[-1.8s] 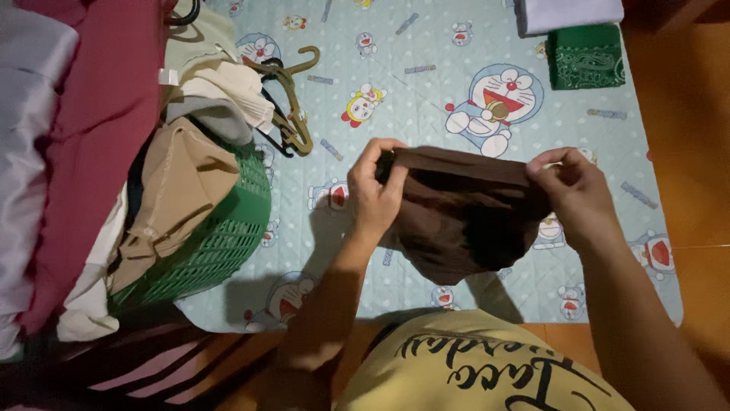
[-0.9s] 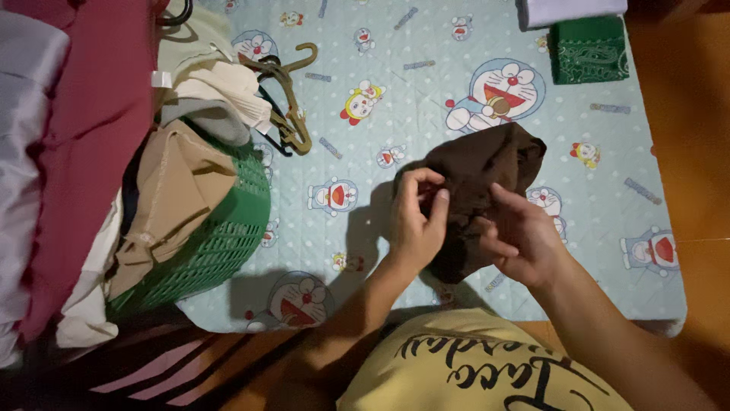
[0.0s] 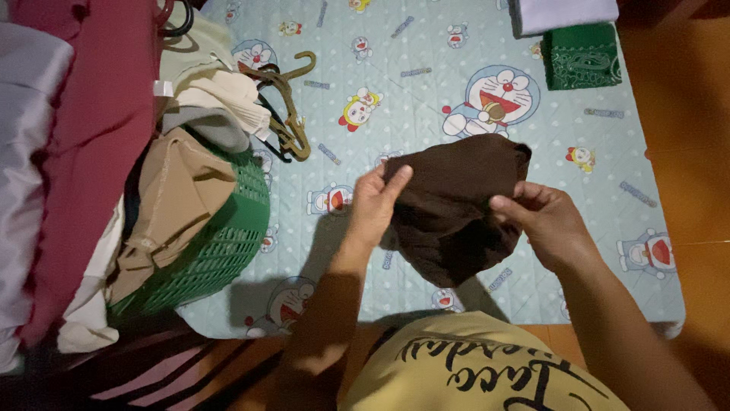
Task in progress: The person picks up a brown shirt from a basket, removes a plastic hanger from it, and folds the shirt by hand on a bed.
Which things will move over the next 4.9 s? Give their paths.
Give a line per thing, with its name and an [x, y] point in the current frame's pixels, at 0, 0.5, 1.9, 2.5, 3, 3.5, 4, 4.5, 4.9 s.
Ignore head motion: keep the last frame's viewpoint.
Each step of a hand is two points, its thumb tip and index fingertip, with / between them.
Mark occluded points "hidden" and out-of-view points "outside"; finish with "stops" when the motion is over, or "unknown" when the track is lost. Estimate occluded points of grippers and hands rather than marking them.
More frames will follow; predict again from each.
brown T-shirt: [459, 205] [447, 205] [454, 211] [468, 202] [460, 221] [446, 203] [454, 188] [447, 197] [449, 203]
left hand: [408, 171]/[415, 166] [373, 155]/[368, 144] [438, 238]/[403, 217] [419, 247]/[407, 244] [356, 188]/[372, 181] [367, 170]/[359, 160] [457, 227]/[456, 213] [399, 214]/[384, 231] [404, 255]/[397, 249]
right hand: [498, 200]/[500, 202] [518, 192]/[525, 178] [500, 195]/[491, 183] [537, 174]/[529, 162] [591, 163]/[565, 172] [548, 159]/[534, 158] [472, 221]/[500, 225] [532, 212]/[529, 220] [511, 240]/[511, 248]

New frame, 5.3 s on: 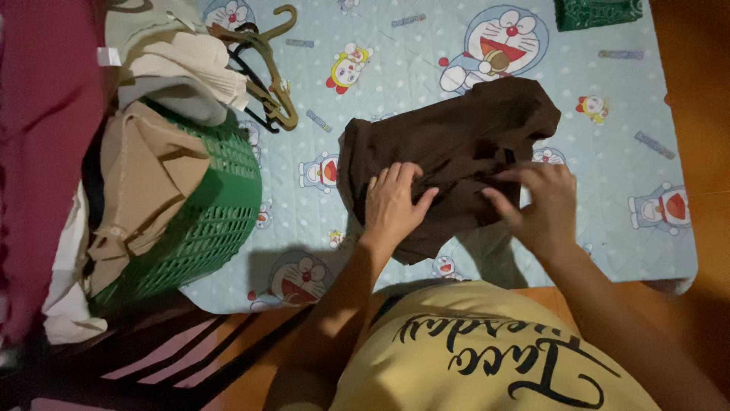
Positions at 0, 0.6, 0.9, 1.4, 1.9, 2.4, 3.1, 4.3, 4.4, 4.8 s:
left hand: [434, 190]/[416, 178] [425, 137]/[420, 142] [428, 139]/[423, 145] [441, 140]/[440, 149] [420, 134]/[419, 136] [463, 197]/[461, 166] [470, 158]/[453, 152] [415, 184]/[441, 181] [413, 192]/[444, 180] [367, 202]/[362, 200]
right hand: [487, 194]/[502, 176] [482, 205]/[481, 195] [495, 222]/[496, 211] [458, 199]/[469, 184] [518, 149]/[503, 157] [509, 148]/[496, 156] [470, 184]/[492, 145] [555, 151]/[533, 139] [546, 158]/[531, 147] [506, 198]/[494, 157]

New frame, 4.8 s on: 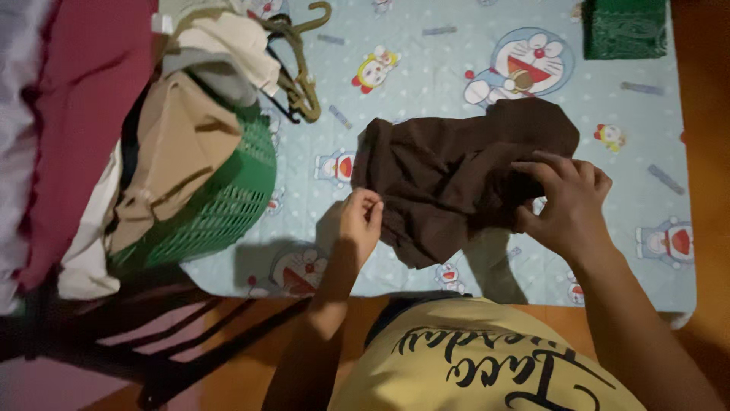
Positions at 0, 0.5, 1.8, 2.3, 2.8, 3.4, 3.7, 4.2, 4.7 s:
brown T-shirt: [459, 180] [454, 168] [467, 179] [482, 209] [484, 228] [486, 161] [480, 145] [475, 140] [473, 139]
left hand: [382, 202]/[377, 199] [389, 217]/[368, 235] [394, 190]/[393, 162] [399, 167]/[408, 177] [399, 184]/[393, 173] [390, 109]/[381, 91] [397, 128]/[385, 102] [392, 194]/[394, 199] [414, 196]/[394, 183]
right hand: [521, 212]/[513, 170] [492, 212]/[491, 183] [524, 186]/[535, 154] [558, 179]/[552, 183] [573, 197]/[584, 183] [558, 85]/[569, 67] [536, 99]/[567, 37] [498, 237]/[498, 225] [526, 238]/[513, 227]

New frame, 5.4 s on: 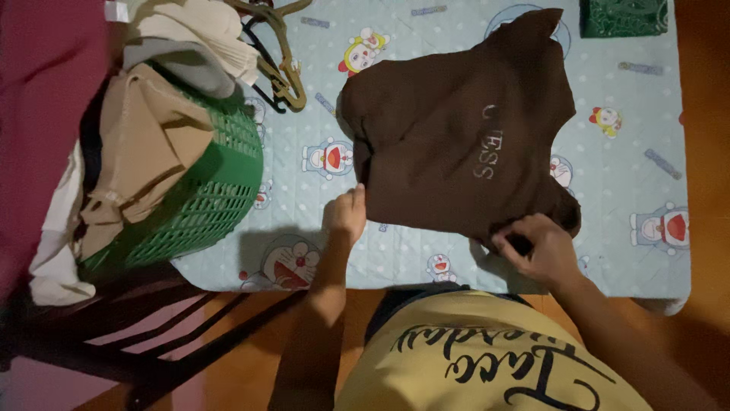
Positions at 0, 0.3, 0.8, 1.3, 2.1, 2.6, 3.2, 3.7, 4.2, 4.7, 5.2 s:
brown T-shirt: [462, 139] [468, 138] [466, 140] [465, 137] [452, 144] [453, 150] [450, 149] [452, 148] [454, 155] [459, 150] [463, 149]
left hand: [363, 183]/[361, 200] [393, 213]/[385, 193] [373, 193]/[365, 195] [400, 187]/[387, 188] [342, 172]/[330, 171] [422, 177]/[430, 165] [514, 170]/[524, 164] [518, 178]/[515, 173] [553, 201]/[543, 180] [545, 169]/[539, 177] [545, 148]/[554, 155]
right hand: [501, 243]/[506, 236] [497, 229]/[493, 204] [495, 227]/[487, 205] [489, 226]/[483, 205] [494, 241]/[486, 221] [543, 220]/[555, 200] [566, 193]/[566, 204] [576, 224]/[571, 231] [572, 235]/[571, 228] [578, 219]/[555, 233] [574, 234]/[566, 230]

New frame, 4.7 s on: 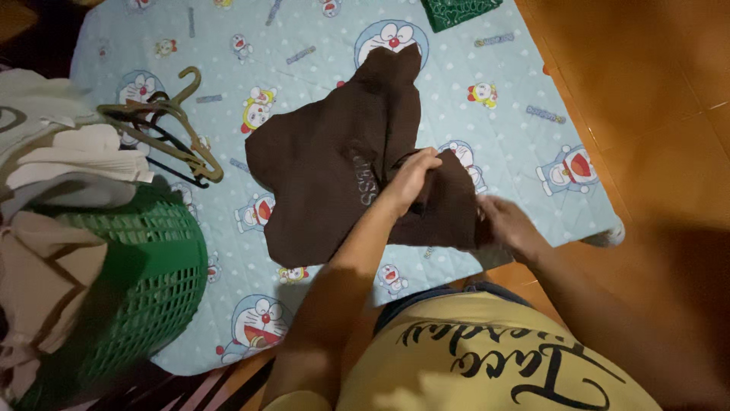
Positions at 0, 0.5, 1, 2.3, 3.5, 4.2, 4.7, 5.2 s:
brown T-shirt: [354, 169] [352, 169] [360, 168] [390, 154] [378, 163] [388, 165] [386, 161] [394, 157]
left hand: [435, 158]/[435, 167] [420, 144]/[432, 146] [460, 134]/[467, 118] [525, 128]/[523, 117] [442, 106]/[449, 101] [418, 85]/[420, 76] [399, 55]/[394, 52] [368, 61]/[360, 46]
right hand: [478, 195]/[469, 213] [479, 210]/[475, 207] [491, 230]/[481, 227] [530, 202]/[534, 211] [488, 172]/[481, 158] [479, 160]/[474, 135] [450, 93]/[435, 104] [451, 98]/[465, 110]

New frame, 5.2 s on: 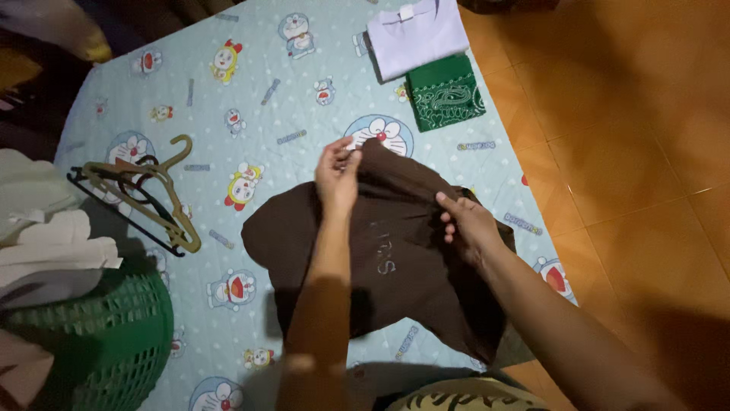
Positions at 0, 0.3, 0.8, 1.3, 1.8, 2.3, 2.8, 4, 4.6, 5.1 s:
brown T-shirt: [379, 249] [379, 255] [375, 266] [375, 260] [376, 260] [376, 258] [378, 259] [385, 230] [373, 234] [369, 245]
left hand: [360, 154]/[353, 140] [338, 205]/[333, 191] [335, 199]/[332, 195] [331, 180]/[328, 190] [327, 184]/[312, 169] [390, 209]/[387, 199] [390, 205]/[386, 198] [433, 104]/[435, 98] [453, 310]/[465, 290] [450, 378]/[476, 359]
right hand: [439, 196]/[452, 209] [420, 240]/[434, 246] [432, 220]/[431, 235] [443, 204]/[444, 205] [441, 215]/[426, 190] [437, 206]/[431, 190] [438, 204]/[433, 183] [471, 159]/[481, 151] [509, 240]/[509, 234] [485, 265]/[505, 273]

